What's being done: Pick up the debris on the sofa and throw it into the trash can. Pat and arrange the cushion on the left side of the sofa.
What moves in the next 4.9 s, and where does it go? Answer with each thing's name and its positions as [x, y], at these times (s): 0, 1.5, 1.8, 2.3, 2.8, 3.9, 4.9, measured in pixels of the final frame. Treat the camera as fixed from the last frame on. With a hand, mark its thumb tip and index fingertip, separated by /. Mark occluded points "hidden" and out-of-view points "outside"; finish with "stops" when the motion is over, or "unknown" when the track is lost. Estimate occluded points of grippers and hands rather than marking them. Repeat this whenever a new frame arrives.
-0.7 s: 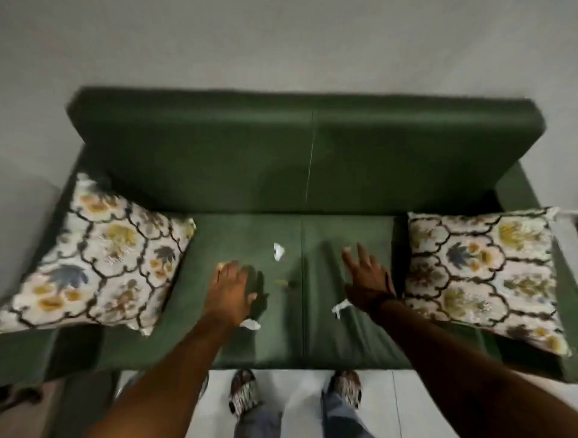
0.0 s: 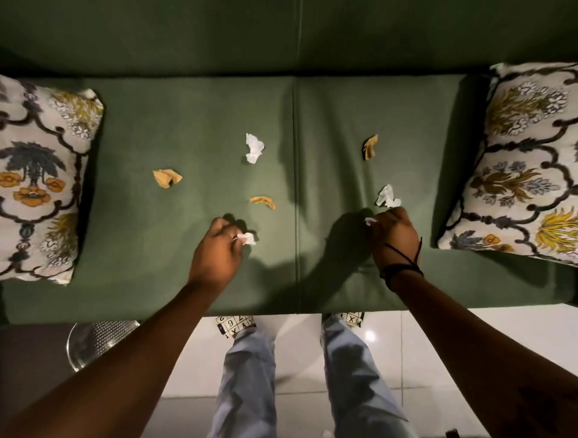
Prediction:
floral cushion: [36, 181] [36, 181] [36, 181] [36, 181] [36, 181] [2, 151] [43, 38]
white paper scrap: [254, 147] [254, 147] [254, 147] [254, 147] [201, 208] hidden hidden
narrow tan scrap: [263, 201] hidden [83, 373] hidden hidden hidden hidden
narrow tan scrap: [369, 146] hidden [97, 353] hidden hidden hidden hidden
left hand: [239, 243]/[240, 239] [118, 348]/[107, 351] [90, 373]/[90, 361] [164, 219]/[146, 203] [151, 231]/[158, 228] outside outside
right hand: [373, 221]/[374, 225] [158, 329]/[150, 333] [116, 356]/[110, 331] [228, 181]/[234, 147] [210, 212]/[209, 215] outside [148, 103]/[196, 54]

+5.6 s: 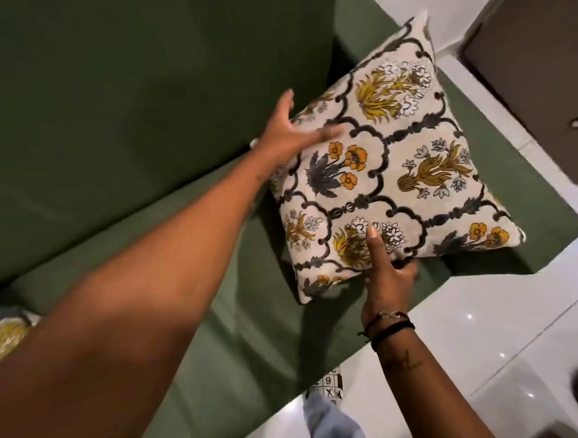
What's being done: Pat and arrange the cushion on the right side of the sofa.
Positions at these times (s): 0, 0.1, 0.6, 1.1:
floral cushion: [384, 167] [388, 164] [254, 118] [186, 139]
left hand: [341, 126]/[293, 96] [353, 96]/[311, 91] [214, 160]/[165, 160] [145, 219]/[108, 230]
right hand: [369, 229]/[398, 245] [372, 222]/[399, 246] [315, 173]/[329, 146] [266, 157]/[300, 110]

